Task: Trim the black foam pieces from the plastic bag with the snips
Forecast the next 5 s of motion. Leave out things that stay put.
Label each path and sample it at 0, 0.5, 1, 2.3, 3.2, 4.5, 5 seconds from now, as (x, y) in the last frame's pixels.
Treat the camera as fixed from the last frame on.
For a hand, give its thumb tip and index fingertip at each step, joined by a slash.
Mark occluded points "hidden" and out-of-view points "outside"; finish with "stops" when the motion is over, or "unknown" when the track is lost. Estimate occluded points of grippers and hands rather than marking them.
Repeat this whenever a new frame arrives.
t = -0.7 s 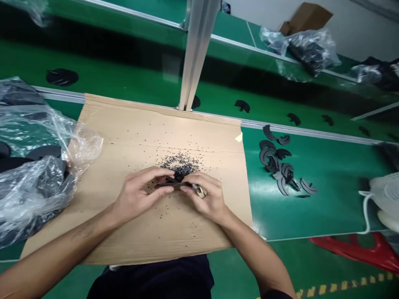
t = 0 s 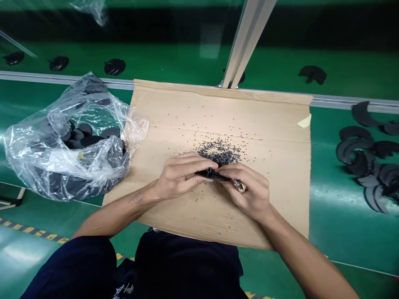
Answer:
snips with cream handles: (239, 185) (238, 186) (239, 182) (275, 147) (230, 170) (236, 168) (231, 174)
black curved foam piece: (218, 176) (216, 177) (210, 185) (215, 183) (212, 167) (217, 172) (217, 174)
black foam disc: (204, 174) (203, 175) (197, 188) (202, 180) (202, 166) (201, 167) (202, 170)
left hand: (213, 177)/(221, 167) (213, 178)/(220, 172) (212, 178)/(217, 177) (217, 186)/(227, 178) (208, 168)/(219, 160) (204, 167)/(214, 161) (212, 178)/(213, 165)
right hand: (222, 177)/(218, 175) (220, 179)/(216, 178) (217, 181)/(216, 176) (245, 158)/(262, 147) (224, 172)/(225, 155) (235, 165)/(228, 158) (230, 168)/(223, 159)

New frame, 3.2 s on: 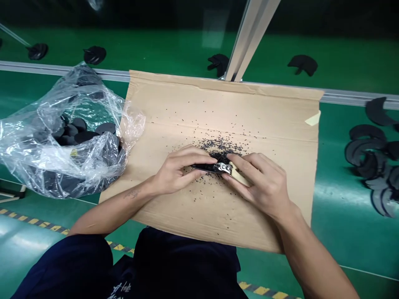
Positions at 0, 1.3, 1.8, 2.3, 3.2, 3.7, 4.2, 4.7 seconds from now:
snips with cream handles: (231, 171) (238, 169) (232, 175) (227, 180) (236, 168) (264, 152) (231, 147) (270, 145)
black curved foam piece: (212, 168) (217, 173) (217, 176) (215, 185) (172, 35) (128, 51) stops
black foam disc: (201, 166) (201, 167) (201, 171) (197, 179) (163, 30) (123, 53) stops
black curved foam piece: (218, 63) (218, 63) (218, 63) (218, 63) (218, 63) (213, 24) (173, 185) (233, 160)
left hand: (207, 169)/(219, 160) (203, 167)/(214, 161) (211, 180)/(212, 165) (212, 187)/(210, 172) (165, 45)/(165, 37) (199, 47)/(206, 46) (179, 168)/(189, 165) (91, 130)/(102, 127)
right hand: (225, 173)/(226, 155) (236, 166)/(229, 158) (230, 168)/(224, 159) (225, 175)/(222, 162) (240, 165)/(238, 155) (263, 151)/(261, 141) (207, 156)/(208, 147) (241, 148)/(255, 159)

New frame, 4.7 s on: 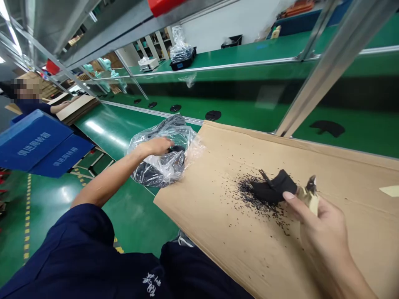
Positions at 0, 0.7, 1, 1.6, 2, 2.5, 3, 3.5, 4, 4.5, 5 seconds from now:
snips with cream handles: (312, 194) (269, 221) (287, 215) (293, 203) (289, 204) (292, 204) (292, 206) (285, 207) (280, 210) (276, 211) (268, 221)
black curved foam piece: (275, 188) (260, 196) (257, 193) (266, 194) (264, 194) (266, 194) (267, 195) (263, 195) (259, 197) (254, 197) (249, 206)
black foam disc: hidden (234, 184) (240, 187) (233, 180) (236, 184) (234, 182) (239, 188) (243, 189) (243, 189) (239, 190) (238, 199)
left hand: (170, 150)/(175, 150) (239, 179)/(236, 179) (249, 185)/(246, 186) (241, 179)/(233, 171) (243, 183)/(235, 174) (243, 182)/(233, 174) (244, 189)/(241, 174) (246, 193)/(251, 176) (245, 191)/(249, 173) (244, 193)/(248, 183) (247, 203)/(253, 194)
right hand: (282, 188)/(298, 206) (274, 207)/(265, 203) (269, 202)/(266, 188) (269, 193)/(285, 212) (266, 193)/(285, 213) (269, 193)/(287, 213) (269, 193)/(285, 212) (262, 196)/(268, 204) (258, 199)/(262, 203) (256, 201)/(260, 194) (255, 210)/(252, 206)

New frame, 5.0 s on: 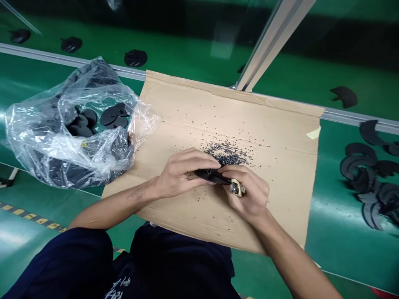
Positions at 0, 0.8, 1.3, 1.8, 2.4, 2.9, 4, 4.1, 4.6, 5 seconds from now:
snips with cream handles: (236, 188) (236, 192) (235, 193) (239, 195) (240, 182) (239, 179) (236, 175) (241, 175) (249, 181) (231, 178)
black curved foam piece: (216, 176) (220, 182) (218, 185) (219, 184) (219, 175) (216, 168) (212, 172) (214, 168) (217, 176) (218, 180)
black foam disc: (204, 174) (209, 179) (205, 183) (204, 182) (201, 175) (202, 166) (199, 171) (198, 166) (206, 171) (208, 177)
left hand: (215, 177)/(221, 165) (215, 179)/(225, 172) (215, 184)/(222, 178) (215, 186)/(224, 174) (218, 181)/(224, 169) (215, 169)/(217, 157) (211, 173)/(218, 165) (210, 172)/(214, 161) (200, 166)/(220, 165) (208, 172)/(224, 171)
right hand: (223, 178)/(220, 177) (224, 180)/(221, 180) (222, 183)/(218, 183) (224, 183)/(219, 180) (218, 178)/(220, 176) (220, 174)/(225, 176) (229, 169)/(224, 168) (223, 171)/(222, 164) (233, 174)/(229, 169) (232, 167)/(228, 162)

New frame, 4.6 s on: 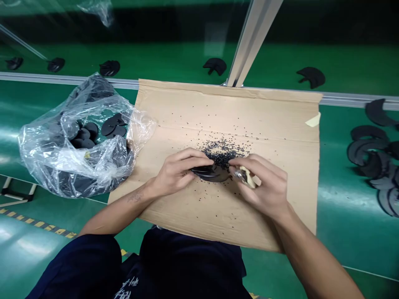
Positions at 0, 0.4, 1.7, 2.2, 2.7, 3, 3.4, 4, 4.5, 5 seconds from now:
snips with cream handles: (245, 176) (229, 174) (235, 166) (240, 178) (236, 175) (248, 173) (249, 170) (239, 172) (241, 186) (238, 188)
black curved foam piece: (214, 174) (216, 178) (143, 62) stops
black foam disc: (202, 169) (203, 175) (141, 64) stops
black curved foam piece: (215, 66) (215, 66) (215, 66) (217, 159) (215, 162) (220, 162) (225, 161) (220, 164) (218, 175) (215, 178)
black foam disc: hidden hidden hidden hidden (123, 121) (113, 127) (207, 160) (203, 162) (202, 171) (200, 175)
left hand: (196, 165)/(214, 163) (204, 171)/(218, 168) (199, 66)/(200, 61) (206, 152)/(210, 149) (114, 118)/(119, 118) (113, 130)/(116, 128) (213, 157)/(207, 150) (210, 157)/(208, 157) (216, 179)/(220, 163) (211, 178)/(219, 170)
right hand: (229, 171)/(224, 166) (228, 164)/(224, 160) (242, 164)/(238, 163) (233, 168)/(227, 156) (222, 169)/(224, 169) (229, 166)/(237, 173) (229, 166)/(233, 171) (221, 167)/(227, 173) (221, 177)/(219, 176) (220, 179)/(219, 179)

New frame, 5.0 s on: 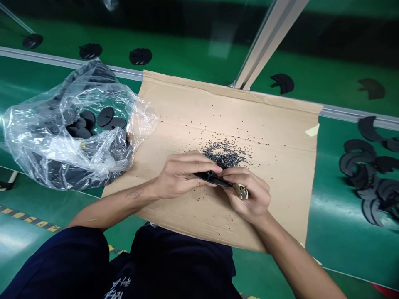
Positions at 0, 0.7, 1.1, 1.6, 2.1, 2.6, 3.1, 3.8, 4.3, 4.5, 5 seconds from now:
snips with cream handles: (241, 191) (239, 190) (243, 189) (241, 193) (240, 187) (237, 174) (231, 173) (229, 178) (228, 173) (233, 169) (235, 190)
black curved foam piece: (218, 179) (219, 180) (219, 181) (210, 198) (215, 187) (216, 161) (211, 169) (211, 176) (209, 174) (206, 167) (216, 170)
black foam disc: (204, 175) (206, 175) (201, 178) (200, 203) (200, 190) (201, 160) (202, 167) (202, 172) (199, 173) (196, 167) (208, 170)
left hand: (215, 179)/(225, 172) (214, 180)/(227, 173) (214, 194)/(228, 170) (216, 192)/(220, 190) (221, 178)/(222, 181) (209, 165)/(212, 154) (212, 174)/(219, 162) (211, 179)/(222, 170) (209, 173)/(222, 165) (207, 169)/(218, 157) (204, 168)/(216, 166)
right hand: (223, 181)/(222, 181) (221, 180)/(222, 183) (221, 181)/(223, 181) (218, 195)/(220, 188) (218, 182)/(219, 181) (226, 177)/(233, 158) (223, 176)/(225, 161) (225, 179)/(221, 166) (228, 171)/(226, 162) (228, 170)/(227, 158) (220, 186)/(221, 172)

